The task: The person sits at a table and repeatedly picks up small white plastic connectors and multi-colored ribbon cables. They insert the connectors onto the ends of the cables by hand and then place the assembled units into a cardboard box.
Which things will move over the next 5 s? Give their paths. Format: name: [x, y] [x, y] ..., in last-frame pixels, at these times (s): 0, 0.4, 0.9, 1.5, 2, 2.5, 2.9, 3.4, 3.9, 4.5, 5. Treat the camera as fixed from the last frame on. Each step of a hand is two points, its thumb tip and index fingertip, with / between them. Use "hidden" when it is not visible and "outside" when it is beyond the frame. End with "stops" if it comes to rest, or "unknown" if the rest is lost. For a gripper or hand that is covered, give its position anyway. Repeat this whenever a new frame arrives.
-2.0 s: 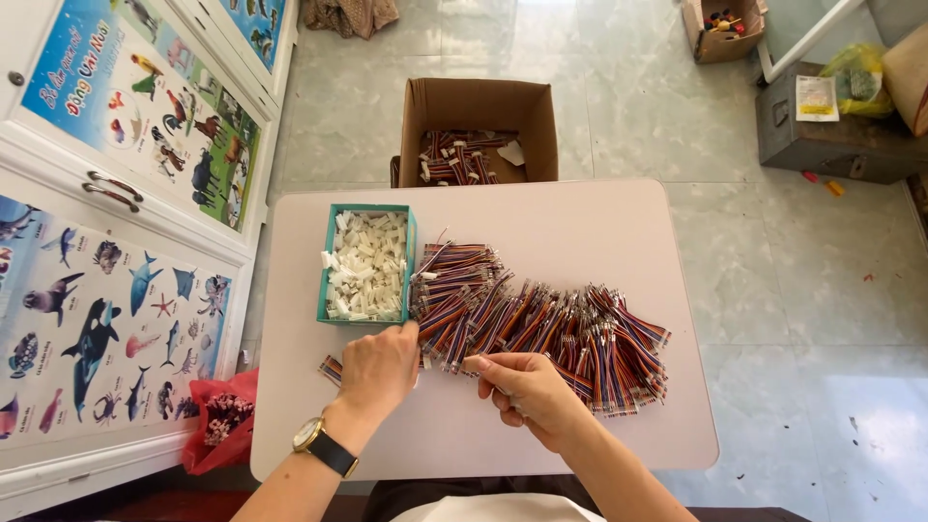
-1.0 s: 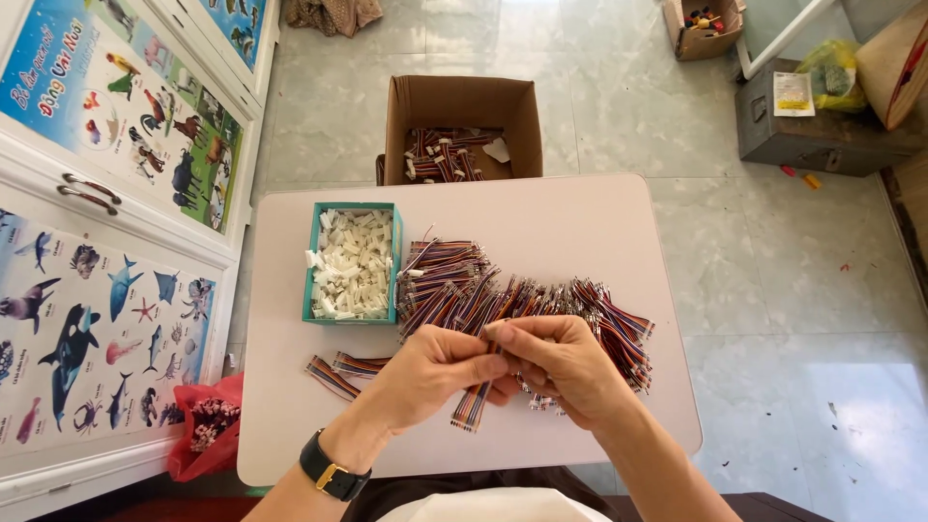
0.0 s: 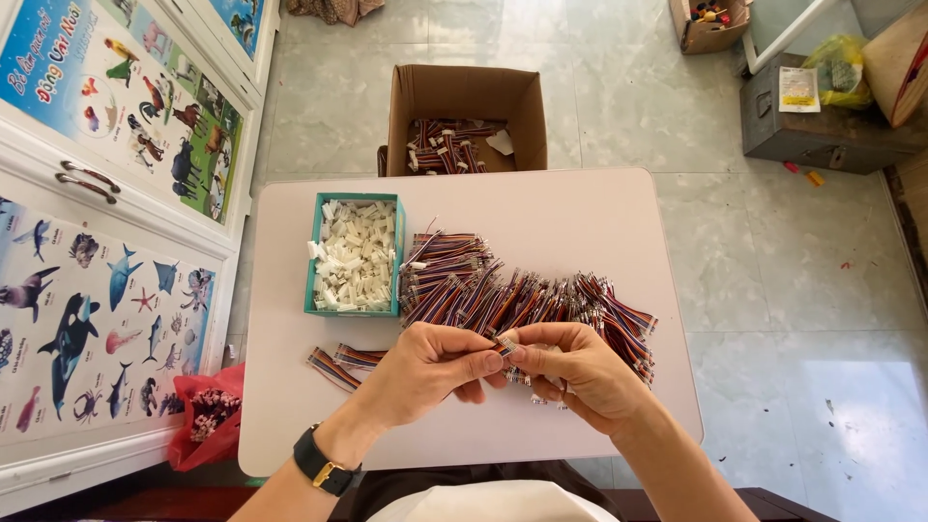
multicolored ribbon cable: [467, 362] [449, 383] [446, 376] [465, 355] [467, 353] [462, 367] [464, 353] [461, 353] [407, 344] [356, 335] [356, 335]
handful of white plastic connectors: [551, 374] [563, 379] [561, 376] [548, 349] [539, 349] [540, 355] [535, 348] [524, 355] [533, 357] [511, 372] hidden
small white plastic connector: [509, 338] [511, 353] [508, 349] [500, 349] [495, 350] [496, 345] [491, 350] [480, 353] hidden hidden hidden
left hand: [496, 361]/[507, 366] [492, 366]/[491, 381] [492, 362]/[491, 370] [490, 366]/[489, 379] [491, 359]/[488, 380] [485, 345]/[488, 362] [485, 359]/[476, 384] [474, 364]/[469, 388] [405, 345]/[393, 337] [460, 352]/[468, 328] [473, 329]/[489, 329]
right hand: [517, 350]/[507, 346] [524, 348]/[509, 342] [524, 348]/[510, 337] [511, 350]/[504, 346] [501, 354]/[496, 344] [504, 348]/[498, 337] [496, 353]/[491, 344] [486, 355]/[482, 347] [517, 311]/[501, 315] [490, 335]/[479, 352] [478, 375]/[473, 386]

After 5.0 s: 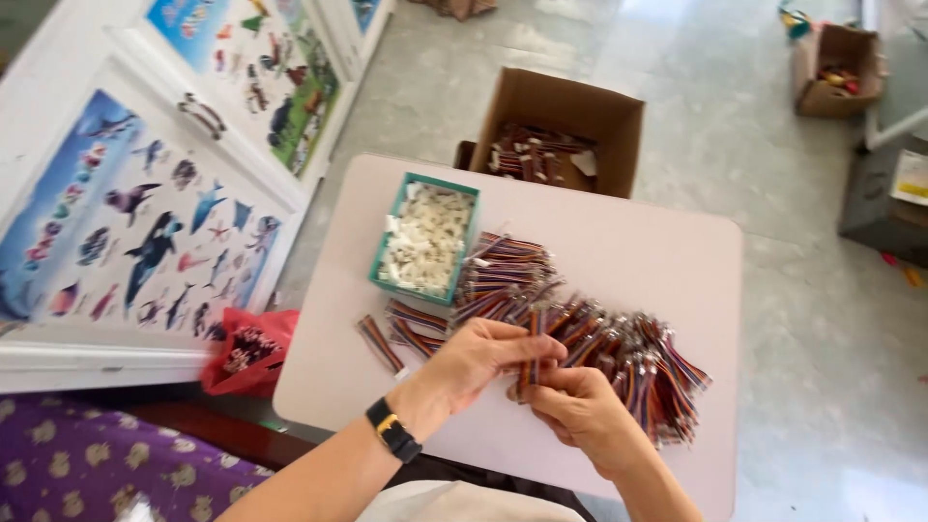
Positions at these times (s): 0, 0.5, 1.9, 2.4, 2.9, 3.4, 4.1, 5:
multicolored ribbon cable: [532, 348] [535, 399] [535, 396] [525, 391] [500, 402] [488, 386] [497, 382] [513, 371]
handful of white plastic connectors: hidden hidden [582, 407] [582, 418] [582, 416] [589, 416] [583, 411] [569, 386]
small white plastic connector: hidden hidden [570, 359] [563, 363] [546, 381] [547, 384] [542, 373] [536, 376]
left hand: [543, 343]/[555, 347] [561, 369]/[572, 381] [549, 388]/[558, 393] [540, 377]/[550, 383] [535, 395]/[537, 407] [527, 389]/[522, 402] [523, 387]/[520, 395] [523, 380]/[517, 398]
right hand: [529, 389]/[520, 398] [569, 343]/[553, 347] [565, 369]/[554, 360] [560, 378]/[545, 363] [553, 395]/[539, 380] [556, 384]/[541, 367] [551, 379]/[539, 364] [531, 382]/[532, 370]

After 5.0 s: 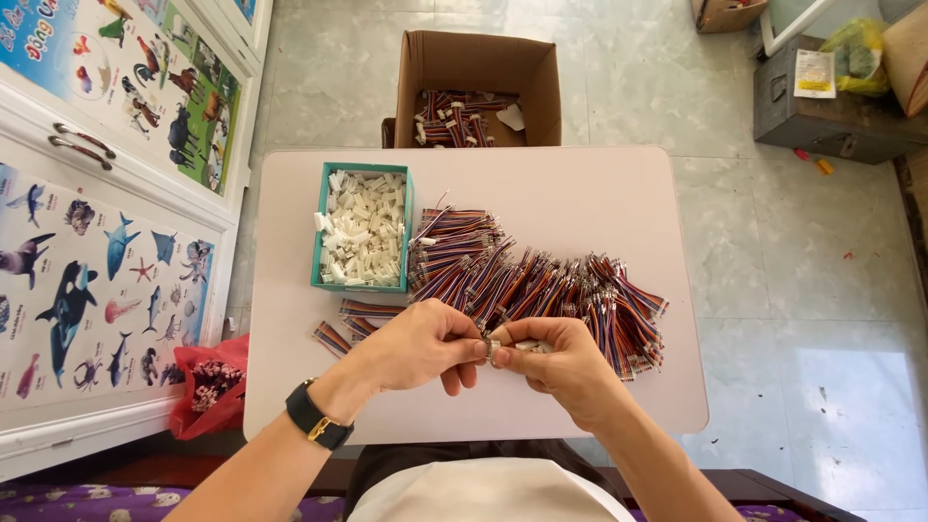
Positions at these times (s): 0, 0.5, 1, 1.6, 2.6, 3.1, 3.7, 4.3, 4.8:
multicolored ribbon cable: [464, 348] [470, 345] [493, 331] [487, 325] [423, 334] [390, 338] stops
multicolored ribbon cable: hidden hidden hidden hidden [450, 286] [487, 288] [492, 378] [481, 356] [485, 348]
handful of white plastic connectors: [532, 347] [546, 349] [541, 338] [534, 339] hidden hidden hidden [553, 351] [563, 371]
small white plastic connector: [493, 347] [506, 336] [506, 335] [505, 336] [443, 325] [416, 320] [416, 320] hidden hidden
left hand: [485, 352]/[482, 371] [490, 329]/[486, 349] [494, 345]/[488, 372] [494, 349]/[487, 368] [443, 314]/[428, 324] [502, 323]/[510, 306] [522, 344]/[533, 353] [504, 348]/[515, 355] [515, 347]/[521, 358]
right hand: [494, 352]/[494, 339] [505, 341]/[501, 327] [503, 343]/[502, 332] [506, 344]/[500, 333] [469, 333]/[460, 351] [505, 330]/[497, 334] [527, 316]/[514, 326] [543, 318]/[521, 300] [528, 343]/[512, 334]

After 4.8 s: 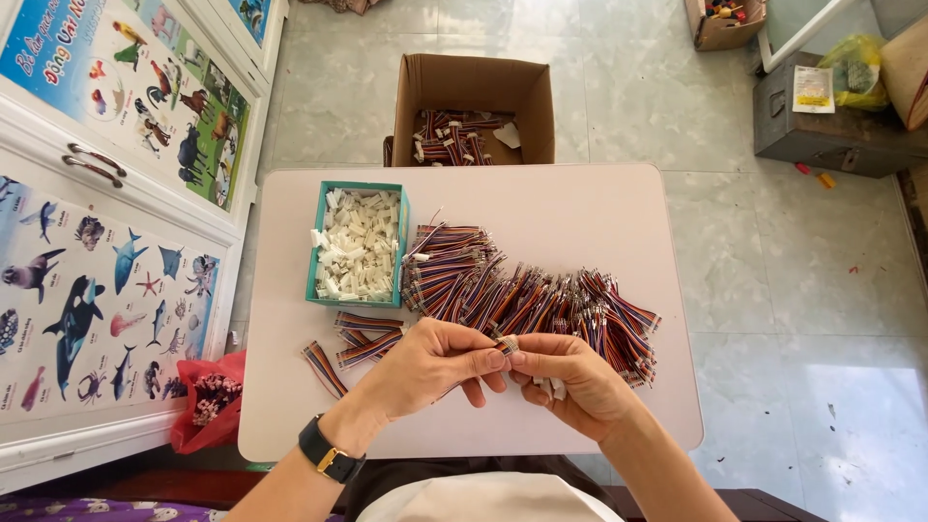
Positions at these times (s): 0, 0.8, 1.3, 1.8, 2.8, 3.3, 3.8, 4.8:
multicolored ribbon cable: [471, 362] [445, 382] [445, 376] [471, 353] [469, 361] [484, 351] [473, 350] [364, 364]
handful of white plastic connectors: [551, 384] [559, 381] [558, 381] [544, 348] [553, 372] [558, 372] [542, 352] hidden
small white plastic connector: [509, 344] [511, 355] [508, 354] [504, 344] [512, 339] [511, 341] [505, 351] [399, 343]
left hand: [500, 361]/[507, 372] [492, 369]/[497, 379] [490, 366]/[494, 374] [500, 363]/[491, 379] [486, 335]/[492, 364] [499, 344]/[493, 371] [490, 357]/[484, 382] [453, 370]/[446, 378]
right hand: [516, 357]/[501, 348] [525, 357]/[512, 342] [522, 356]/[510, 342] [507, 350]/[507, 341] [516, 346]/[508, 334] [519, 350]/[511, 341] [509, 356]/[507, 345] [470, 389]/[466, 383]

